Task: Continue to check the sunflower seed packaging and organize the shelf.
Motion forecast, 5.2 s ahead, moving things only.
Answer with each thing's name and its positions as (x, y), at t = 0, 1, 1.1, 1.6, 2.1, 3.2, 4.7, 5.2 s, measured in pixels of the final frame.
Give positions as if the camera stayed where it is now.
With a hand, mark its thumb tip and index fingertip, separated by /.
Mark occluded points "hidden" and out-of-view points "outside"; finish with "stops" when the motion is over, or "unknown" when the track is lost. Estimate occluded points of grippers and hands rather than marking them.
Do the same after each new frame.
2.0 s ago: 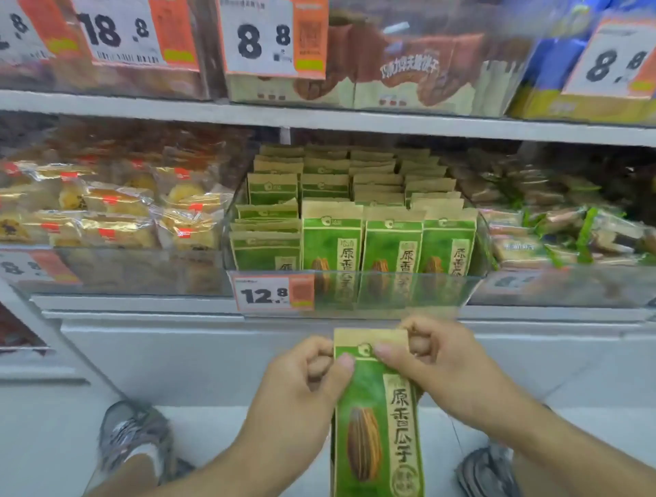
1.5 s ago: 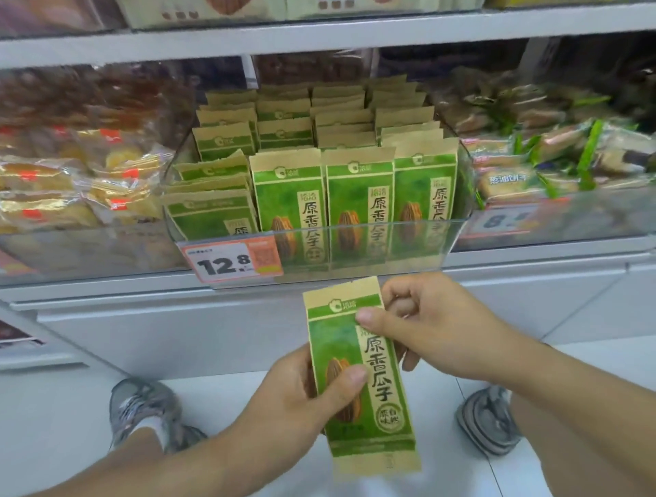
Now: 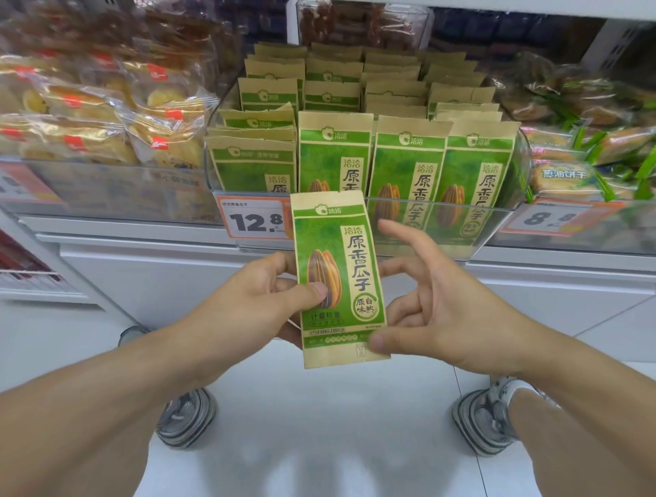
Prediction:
green sunflower seed packet: (338, 279) (350, 349) (353, 349) (367, 320) (387, 275) (349, 302) (337, 326) (343, 319)
left hand: (320, 289)/(327, 280) (333, 279)/(322, 292) (333, 280)/(323, 292) (366, 312)/(340, 307) (370, 330)/(355, 343) (334, 282)/(337, 252) unknown
right hand: (373, 344)/(373, 222) (347, 293)/(358, 289) (352, 287)/(358, 295) (373, 258)/(373, 277) (381, 305)/(378, 230) (375, 289)/(363, 262) (349, 298)/(350, 304) (349, 389)/(346, 315)

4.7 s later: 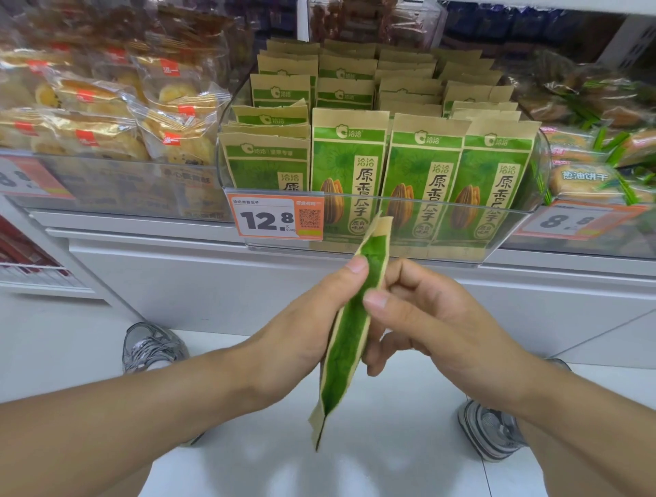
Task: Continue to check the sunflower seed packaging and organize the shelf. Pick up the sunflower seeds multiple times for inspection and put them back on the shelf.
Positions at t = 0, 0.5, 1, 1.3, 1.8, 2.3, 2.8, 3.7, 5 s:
green sunflower seed packet: (351, 328) (356, 321) (344, 301) (371, 309) (378, 300) (384, 310) (382, 288) (384, 280) (261, 117)
right hand: (365, 301)/(363, 306) (362, 393)/(359, 317) (345, 384)/(361, 261) (379, 370)/(390, 244) (414, 286)/(410, 281) (413, 277)/(402, 300) (418, 350)/(391, 272) (392, 304)/(399, 233) (288, 65)/(288, 65)

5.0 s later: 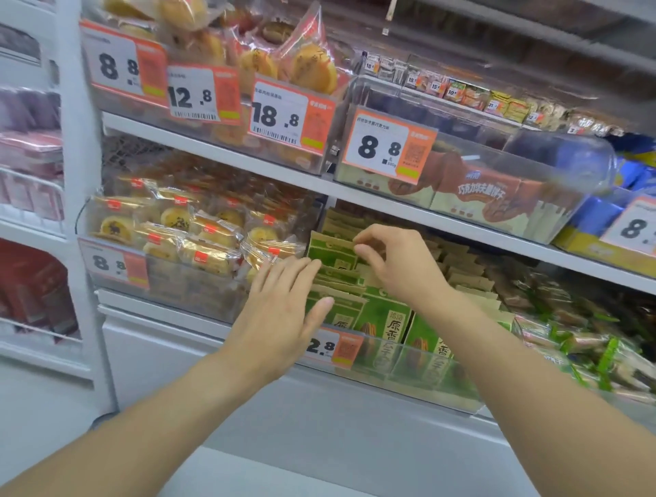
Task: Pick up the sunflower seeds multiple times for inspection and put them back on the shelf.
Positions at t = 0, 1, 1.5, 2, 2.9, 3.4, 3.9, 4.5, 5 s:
green sunflower seed packet: (332, 254) (335, 252) (360, 240) (430, 414) (380, 458) (384, 436) (384, 433) (389, 446) outside
left hand: (329, 296)/(317, 264) (347, 293)/(328, 253) (356, 291)/(331, 247) (418, 377)/(413, 354) (374, 393)/(388, 409) (384, 451)/(384, 430) (385, 448)/(388, 437) (369, 397)/(376, 419) (420, 452)/(417, 467)
right hand: (356, 245)/(354, 243) (345, 250)/(352, 240) (394, 237)/(392, 238) (468, 372)/(451, 368) outside/(393, 447) outside/(395, 416) outside/(400, 402) outside/(401, 384) (410, 437)/(387, 417)

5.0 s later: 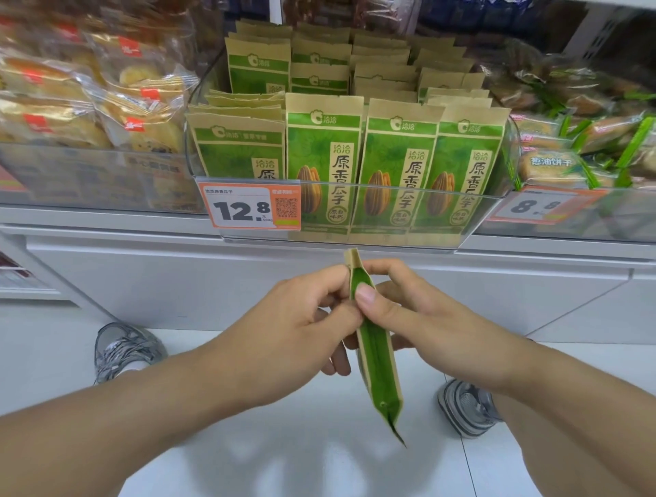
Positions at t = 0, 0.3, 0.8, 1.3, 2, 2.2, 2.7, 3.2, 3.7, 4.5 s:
green sunflower seed packet: (375, 346) (378, 348) (376, 314) (374, 286) (362, 285) (357, 285) (359, 281) (351, 307) (344, 302) (319, 280)
left hand: (369, 299)/(370, 315) (360, 302)/(356, 316) (386, 341)/(355, 344) (363, 332)/(349, 345) (375, 325)/(350, 346) (381, 330)/(344, 340) (333, 267)/(330, 274) (370, 274)/(362, 274) (351, 261)/(370, 323) (313, 239)/(349, 272)
right hand: (354, 286)/(341, 270) (363, 281)/(340, 293) (374, 258)/(356, 262) (380, 351)/(358, 240) (368, 362)/(360, 234) (371, 352)/(365, 228) (380, 269)/(375, 256) (376, 273)/(366, 278) (365, 271)/(367, 288) (324, 353)/(315, 270)

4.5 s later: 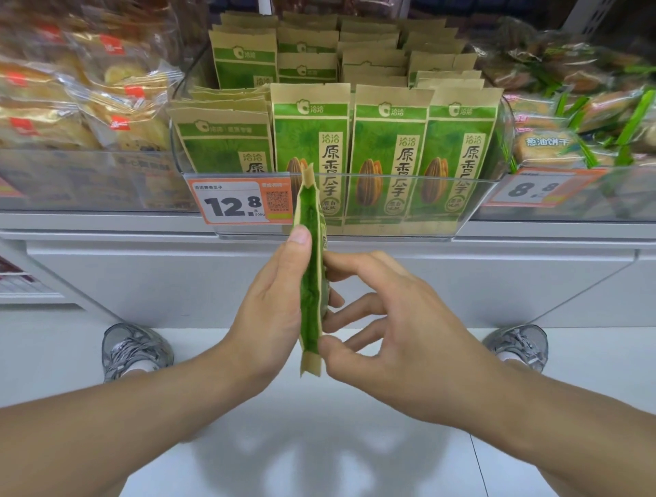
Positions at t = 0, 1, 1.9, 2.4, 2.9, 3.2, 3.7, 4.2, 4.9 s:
green sunflower seed packet: (311, 272) (338, 260) (333, 244) (325, 237) (354, 222) (414, 63) outside (200, 63) (202, 79)
green sunflower seed packet: (244, 59) (244, 59) (244, 59) (244, 59) (244, 59) (244, 59) (244, 59) (244, 59) (240, 76)
left hand: (302, 230)/(342, 264) (325, 255)/(341, 242) (321, 278)/(329, 248) (379, 289)/(361, 231) (313, 261)/(329, 240) (294, 178)/(269, 114) (212, 128)/(189, 90) (192, 106)/(202, 104) (170, 104)/(203, 109)
right hand: (317, 344)/(305, 262) (364, 247)/(379, 212) (379, 313)/(358, 247) (328, 329)/(343, 254) (351, 270)/(355, 214) (394, 152)/(435, 106) (233, 50)/(258, 27) (239, 60)/(240, 66) (250, 56)/(254, 56)

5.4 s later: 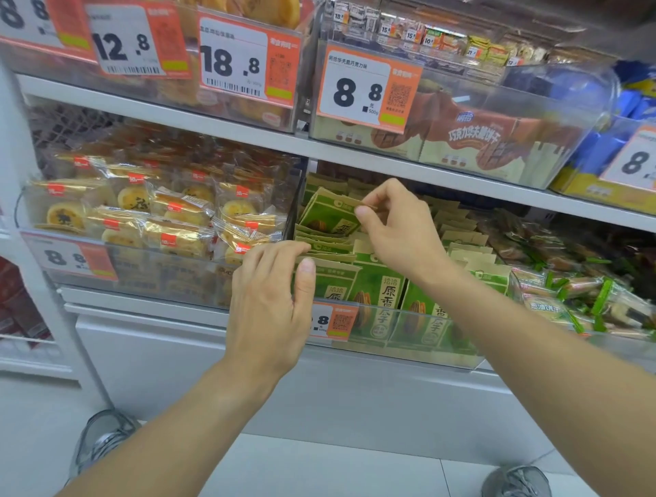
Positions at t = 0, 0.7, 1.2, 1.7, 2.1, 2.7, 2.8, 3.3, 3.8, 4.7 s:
green sunflower seed packet: (332, 217) (322, 234) hidden hidden hidden hidden hidden hidden hidden hidden
green sunflower seed packet: hidden (328, 206) (324, 196) (322, 207) (328, 207) (374, 183) (414, 173) (392, 421) (400, 428) (384, 417)
left hand: (302, 256)/(311, 249) (337, 265)/(308, 203) (334, 288)/(325, 199) (333, 286)/(321, 233) (334, 288)/(319, 222) (341, 282)/(315, 206) (355, 255)/(326, 189) (375, 372)/(379, 395) (383, 424)/(379, 412) (361, 419)/(356, 409)
right hand: (360, 204)/(366, 205) (334, 191)/(347, 194) (326, 191)/(341, 203) (325, 189)/(336, 203) (336, 201)/(347, 200) (414, 203)/(410, 194) (455, 190)/(468, 191) (418, 372)/(417, 381) (419, 380)/(416, 396) (420, 477)/(397, 376)

